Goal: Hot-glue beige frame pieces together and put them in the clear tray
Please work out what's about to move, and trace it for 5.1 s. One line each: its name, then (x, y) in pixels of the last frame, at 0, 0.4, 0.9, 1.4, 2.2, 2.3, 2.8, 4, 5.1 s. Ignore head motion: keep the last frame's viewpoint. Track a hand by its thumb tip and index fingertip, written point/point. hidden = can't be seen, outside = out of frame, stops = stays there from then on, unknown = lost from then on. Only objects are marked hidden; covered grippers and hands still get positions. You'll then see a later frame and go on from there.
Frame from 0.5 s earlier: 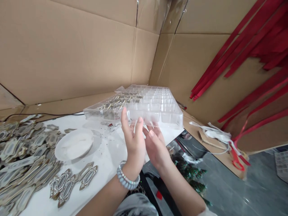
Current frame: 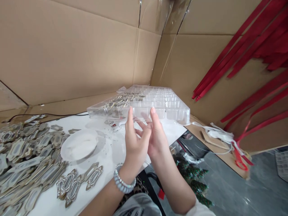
clear plastic compartment tray: (140, 105) (140, 105) (142, 104) (142, 106) (158, 110) stops
beige ornate frame piece: (62, 185) (62, 185) (62, 185) (62, 185) (62, 185) (62, 185) (62, 185) (62, 185) (75, 176)
beige ornate frame piece: (73, 191) (73, 191) (73, 191) (73, 191) (73, 191) (73, 191) (73, 191) (73, 191) (92, 186)
beige ornate frame piece: (94, 177) (94, 177) (94, 177) (94, 177) (94, 177) (94, 177) (94, 177) hidden (114, 171)
plain beige frame piece: (90, 171) (90, 171) (90, 171) (90, 171) (90, 171) (90, 171) (90, 171) (90, 171) (111, 166)
left hand: (148, 123)/(132, 107) (149, 129)/(139, 110) (88, 99)/(91, 106) (98, 99)/(92, 97) (140, 123)/(131, 119) (145, 123)/(134, 119) (166, 128)/(147, 123) (105, 136)/(130, 136) (85, 195)/(88, 182)
right hand: (149, 106)/(145, 110) (155, 100)/(149, 106) (157, 105)/(153, 111) (165, 111)/(159, 114) (196, 110)/(184, 111) (197, 110)/(185, 110) (189, 113)/(185, 113) (113, 157)/(107, 135) (114, 173)/(111, 169)

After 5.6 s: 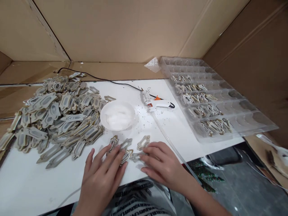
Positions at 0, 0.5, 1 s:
round white plastic dish: (117, 116) (117, 116) (118, 107)
left hand: (124, 162)/(126, 152) (124, 156)/(124, 153) (114, 150)/(113, 145)
right hand: (142, 167)/(141, 158) (145, 128)/(138, 127) (131, 112)/(132, 119)

